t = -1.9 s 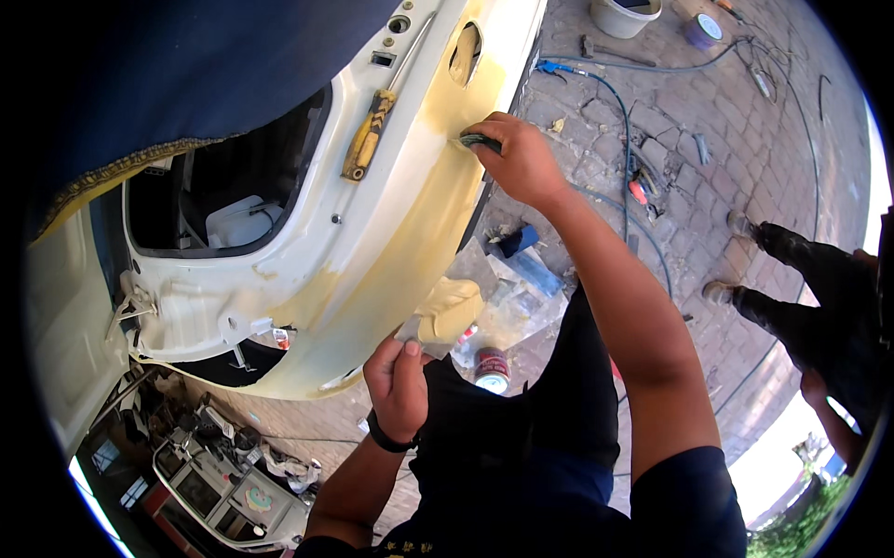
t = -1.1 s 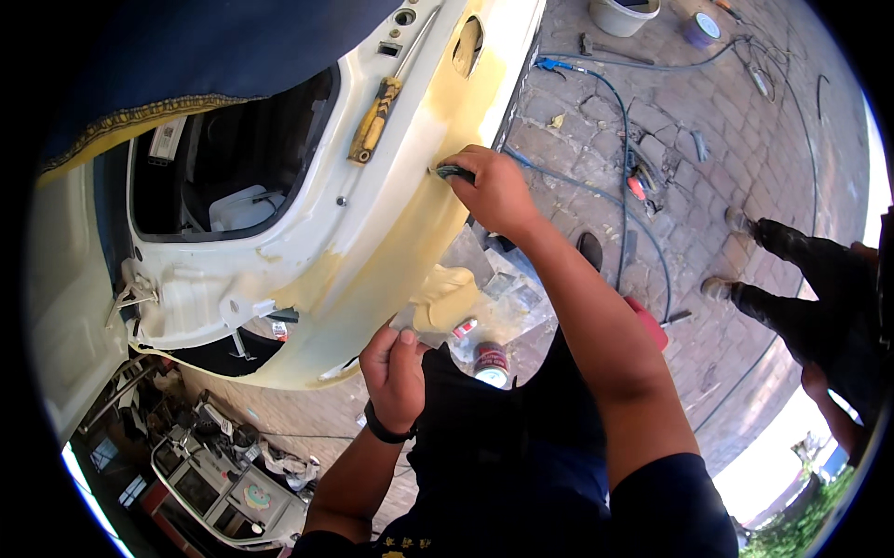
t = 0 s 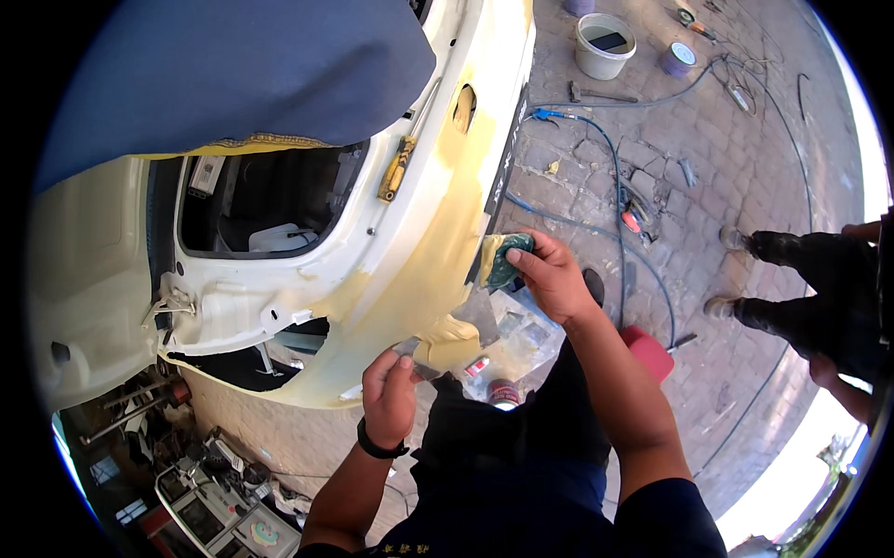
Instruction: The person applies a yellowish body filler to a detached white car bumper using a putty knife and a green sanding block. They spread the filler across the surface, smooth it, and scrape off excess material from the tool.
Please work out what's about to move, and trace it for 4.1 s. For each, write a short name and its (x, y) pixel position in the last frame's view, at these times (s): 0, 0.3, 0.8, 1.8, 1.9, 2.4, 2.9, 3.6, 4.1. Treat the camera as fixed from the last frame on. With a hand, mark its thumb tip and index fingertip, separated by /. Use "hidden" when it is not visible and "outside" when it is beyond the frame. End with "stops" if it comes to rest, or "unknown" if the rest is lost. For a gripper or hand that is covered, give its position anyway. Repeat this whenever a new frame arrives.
green rubber spreader: (504, 261) (487, 357) (467, 356) (568, 386) (561, 394) (415, 441) (427, 498) (532, 412) (495, 325)
metal putty knife with yellow filler: (453, 339) (451, 385) (423, 403) (479, 437) (467, 429) (404, 438) (308, 436) (438, 454) (471, 401)
left hand: (406, 361)/(422, 347) (394, 383)/(416, 369) (372, 402)/(390, 398) (437, 443)/(456, 429) (430, 440)/(447, 429) (389, 455)/(400, 438) (293, 455)/(296, 448) (418, 468)/(422, 459) (455, 414)/(459, 401)
right hand: (509, 253)/(495, 239) (509, 363)/(477, 346) (508, 356)/(473, 320) (586, 379)/(574, 358) (568, 389)/(562, 367) (436, 451)/(410, 447) (429, 500)/(425, 485) (533, 412)/(532, 403) (495, 324)/(495, 316)

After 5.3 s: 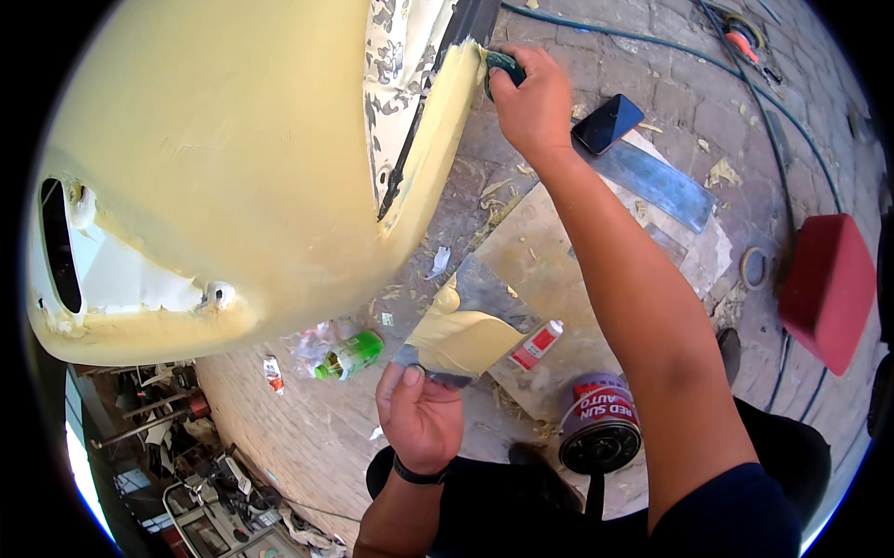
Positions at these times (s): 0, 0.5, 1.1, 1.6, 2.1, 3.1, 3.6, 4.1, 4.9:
green rubber spreader: (501, 71) (520, 125) (449, 222) (515, 264) (480, 308) (478, 102) (440, 235) (449, 309) (491, 108)
metal putty knife with yellow filler: (465, 329) (498, 336) (487, 332) (423, 285) (420, 280) (449, 313) (438, 305) (437, 270) (453, 300)
left hand: (406, 373)/(420, 336) (427, 379)/(446, 344) (429, 382)/(446, 351) (393, 339)/(410, 312) (386, 335)/(401, 309) (412, 375)/(425, 348) (402, 366)/(427, 362) (409, 323)/(427, 303) (422, 350)/(427, 314)
right hand: (497, 73)/(497, 53) (509, 129)/(510, 109) (451, 227)/(443, 204) (517, 264)/(504, 241) (499, 305)/(479, 291) (476, 110)/(469, 94) (461, 252)/(453, 228) (486, 319)/(449, 305) (486, 103)/(486, 83)

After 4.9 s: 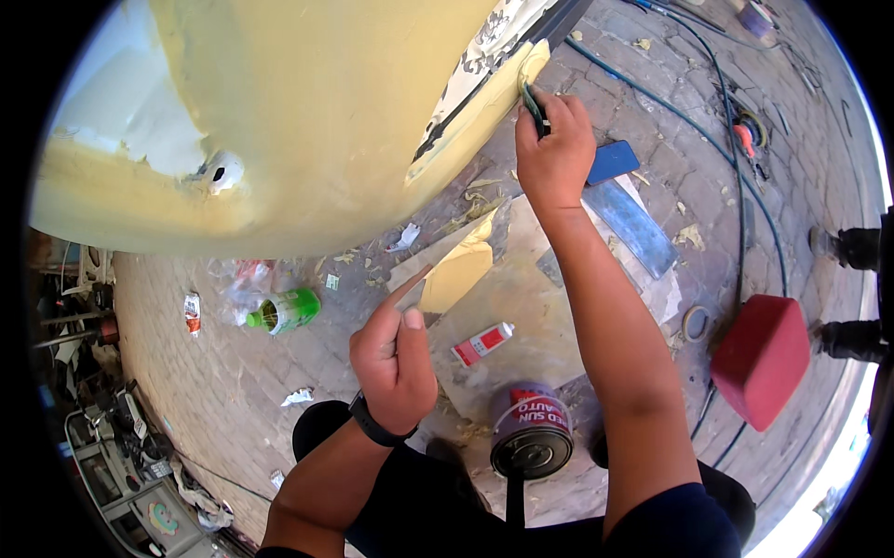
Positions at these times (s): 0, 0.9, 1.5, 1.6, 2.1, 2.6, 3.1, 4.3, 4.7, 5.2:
green rubber spreader: (535, 109) (493, 146) (556, 122) (577, 80) (508, 131) (465, 220) (570, 62) (564, 35) (533, 58) (442, 166)
metal putty knife with yellow filler: (457, 269) (476, 292) (473, 302) (477, 300) (474, 301) (478, 299) (481, 298) (479, 301) (480, 305) (488, 329)
left hand: (411, 313)/(423, 277) (407, 344)/(422, 300) (410, 351)/(425, 306) (409, 350)/(424, 304) (406, 352)/(420, 305) (411, 352)/(426, 307) (413, 352)/(430, 325) (411, 354)/(426, 317) (413, 356)/(430, 320) (414, 378)/(433, 331)
right hand: (533, 103)/(540, 87) (492, 156)/(486, 131) (547, 123)/(550, 107) (570, 75)/(574, 62) (503, 138)/(500, 116) (466, 218)/(467, 195) (555, 57)/(562, 44) (571, 43)/(564, 32) (532, 68)/(536, 57) (440, 182)/(446, 190)

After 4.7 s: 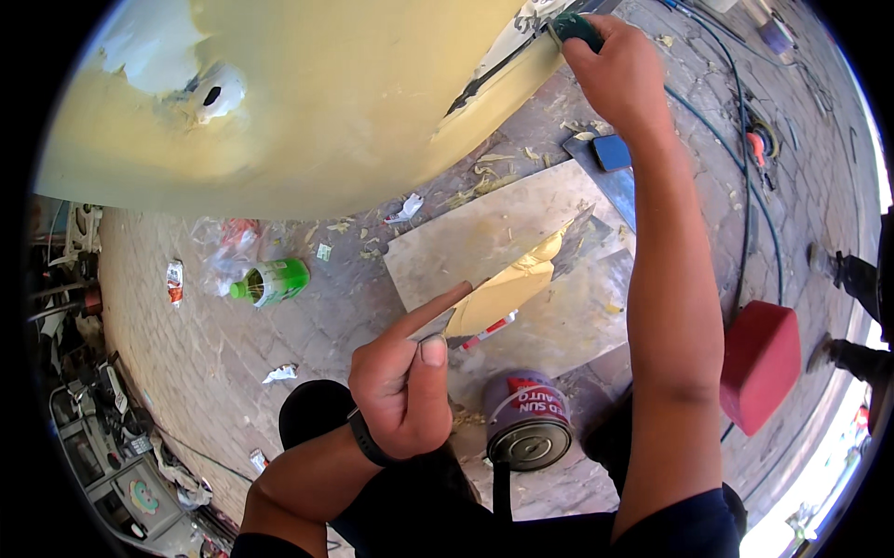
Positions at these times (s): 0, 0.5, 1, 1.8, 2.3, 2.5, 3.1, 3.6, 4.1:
green rubber spreader: (574, 32) (472, 129) (586, 134) (587, 16) (471, 132) (492, 168) (609, 44) (472, 163) (561, 151)
metal putty knife with yellow filler: (510, 286) (523, 315) (534, 336) (533, 321) (541, 333) (544, 330) (547, 327) (560, 337) (553, 336)
left hand: (430, 342)/(450, 301) (434, 369)/(457, 314) (434, 394)/(462, 337) (443, 386)/(469, 329) (459, 389)/(478, 343) (452, 387)/(475, 337) (463, 386)/(467, 372) (479, 384)/(491, 357) (473, 388)/(480, 355)
right hand: (574, 41)/(576, 32) (469, 146)/(472, 156) (606, 119)/(592, 102) (592, 31)/(594, 32) (461, 142)/(460, 144) (512, 140)/(493, 127) (601, 37)/(601, 26) (469, 172)/(466, 141) (567, 145)/(565, 133)

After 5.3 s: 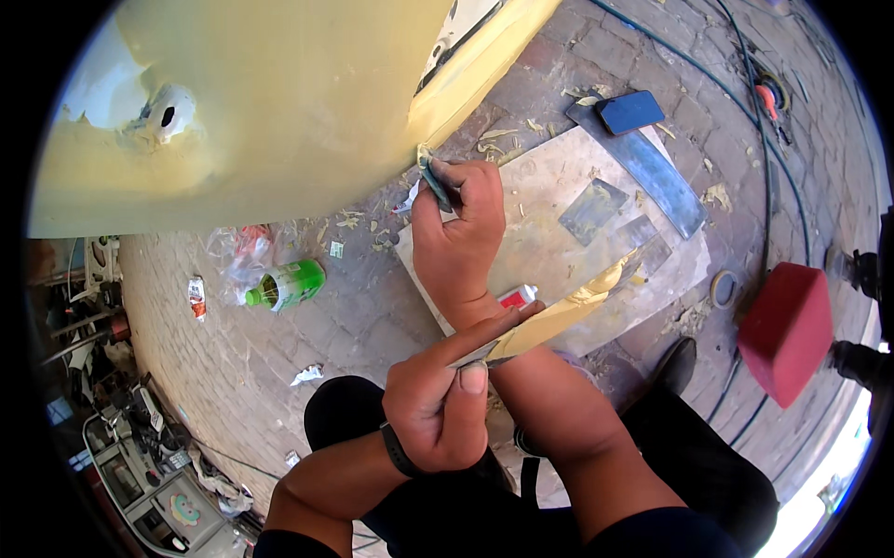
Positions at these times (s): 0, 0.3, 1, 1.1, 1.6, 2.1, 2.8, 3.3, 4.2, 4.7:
green rubber spreader: (436, 181) (411, 211) (585, 10) (573, 25) (363, 245) (540, 222) (596, 221) (611, 4) (515, 214) (418, 284)
metal putty knife with yellow filler: (556, 312) (550, 308) (512, 279) (519, 283) (525, 299) (451, 297) (457, 293) (434, 350) (359, 302) (379, 280)
left hand: (470, 372)/(500, 305) (465, 360)/(483, 301) (439, 346)/(457, 296) (443, 348)/(458, 299) (439, 376)/(455, 315) (362, 298)/(389, 279) (404, 301)/(441, 267) (363, 377)/(384, 333) (301, 348)/(321, 313) (330, 324)/(354, 304)
right hand: (429, 190)/(435, 169) (407, 217)/(412, 193) (590, 5)/outside (575, 21)/(574, 12) (368, 253)/(368, 236) (573, 220)/(561, 164) (638, 172)/(612, 155) (614, 1)/outside (520, 214)/(522, 180) (442, 309)/(423, 281)

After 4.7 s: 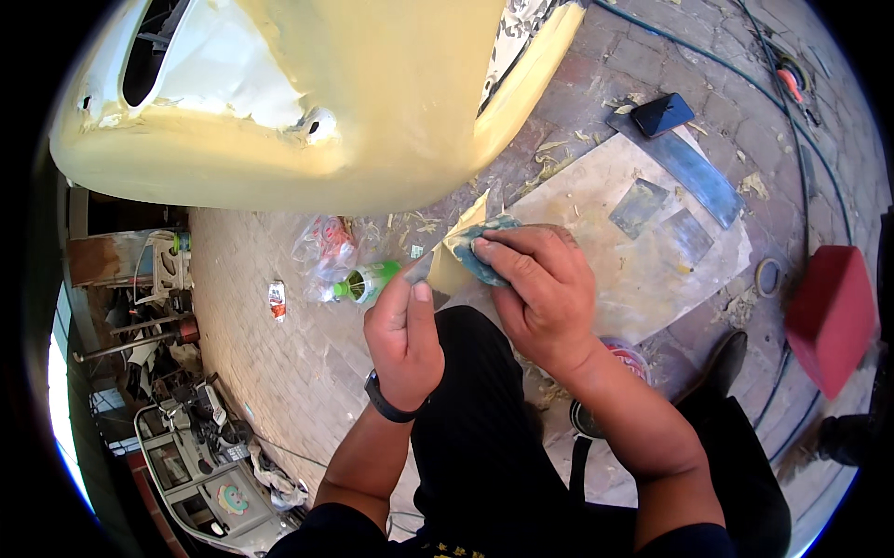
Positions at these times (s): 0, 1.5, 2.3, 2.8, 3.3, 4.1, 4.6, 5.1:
green rubber spreader: (482, 248) (513, 158) (514, 129) outside (447, 100) (463, 137) (497, 12) outside
metal putty knife with yellow filler: (454, 251) (321, 342) (347, 334) (362, 340) (380, 332) (408, 328) (393, 337) (394, 333)
left hand: (416, 282)/(434, 271) (289, 380)/(311, 380) (308, 372)/(328, 371) (317, 378)/(340, 361) (329, 367)/(353, 346) (351, 363)/(377, 352) (344, 369)/(368, 357) (344, 363)/(368, 357)
right hand: (501, 270)/(485, 243) (521, 143)/(524, 136) (520, 107)/(520, 102) outside (464, 118)/(443, 93) (473, 141)/(466, 120) (497, 24)/(493, 1) outside

